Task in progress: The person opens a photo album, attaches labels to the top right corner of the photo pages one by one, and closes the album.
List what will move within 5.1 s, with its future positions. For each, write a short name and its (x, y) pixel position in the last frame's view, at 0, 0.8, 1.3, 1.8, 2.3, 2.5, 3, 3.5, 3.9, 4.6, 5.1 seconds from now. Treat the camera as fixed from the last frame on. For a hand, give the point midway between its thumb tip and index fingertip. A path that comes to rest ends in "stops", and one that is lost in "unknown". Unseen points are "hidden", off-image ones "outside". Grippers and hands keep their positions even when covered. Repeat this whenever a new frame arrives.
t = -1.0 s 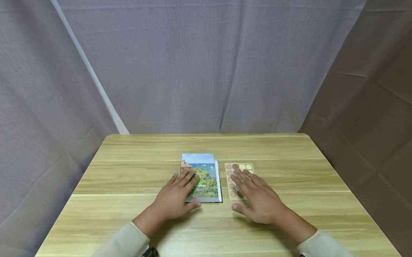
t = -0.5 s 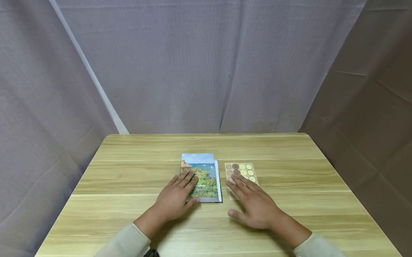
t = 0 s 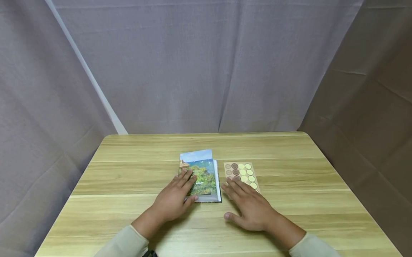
photo album: (200, 178) (200, 176) (199, 176) (199, 177) (198, 177) (197, 177) (191, 176) (186, 176) (183, 177) (183, 179) (180, 179)
left hand: (204, 186) (203, 182) (200, 181) (197, 180) (190, 179) (187, 178) (175, 177) (164, 178) (158, 180) (159, 195) (162, 194)
right hand: (231, 198) (219, 205) (218, 208) unknown

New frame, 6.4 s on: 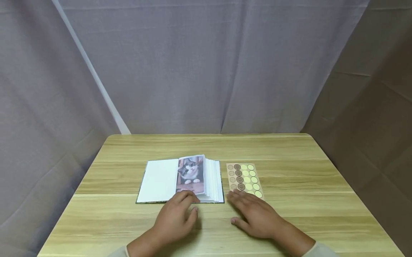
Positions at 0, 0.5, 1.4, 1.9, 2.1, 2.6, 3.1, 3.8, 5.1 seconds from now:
left hand: (205, 205) (218, 212) (231, 213) (237, 208) (238, 205) (241, 202) (241, 200) (243, 196) (241, 192)
right hand: (236, 205) (243, 201) (253, 190) (254, 188) stops

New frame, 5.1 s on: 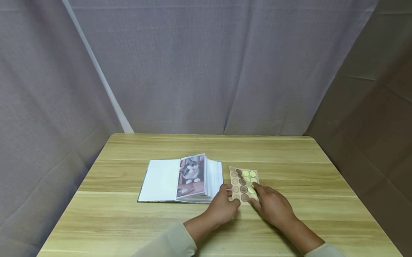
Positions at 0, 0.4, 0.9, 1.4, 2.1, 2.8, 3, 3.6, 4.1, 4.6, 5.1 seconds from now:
left hand: (242, 193) (242, 192) (243, 193) (245, 198) stops
right hand: (258, 190) (258, 190) (258, 191) (256, 193) (252, 199) (253, 199) stops

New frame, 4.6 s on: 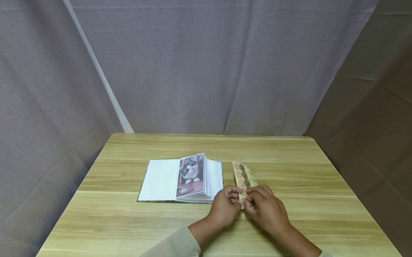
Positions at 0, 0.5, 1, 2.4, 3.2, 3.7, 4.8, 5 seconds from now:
round tan label: (242, 201) (242, 201) (242, 201) (243, 202) (243, 204) (245, 205) (248, 203) (251, 202)

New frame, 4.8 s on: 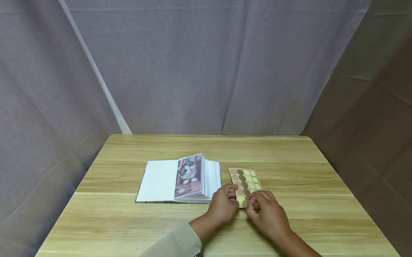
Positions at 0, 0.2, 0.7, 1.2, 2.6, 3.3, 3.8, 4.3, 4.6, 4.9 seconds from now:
round tan label: (246, 203) (249, 201) (248, 198) (248, 193) (244, 188) (237, 183) (231, 178) (226, 173) (223, 171) (218, 168)
left hand: (242, 195) (242, 193) (242, 194) (242, 197) (208, 196) (210, 203) unknown
right hand: (258, 206) (259, 205) (258, 203) (257, 196) (251, 190) (245, 185) (239, 177) (234, 171) (232, 169) (229, 166)

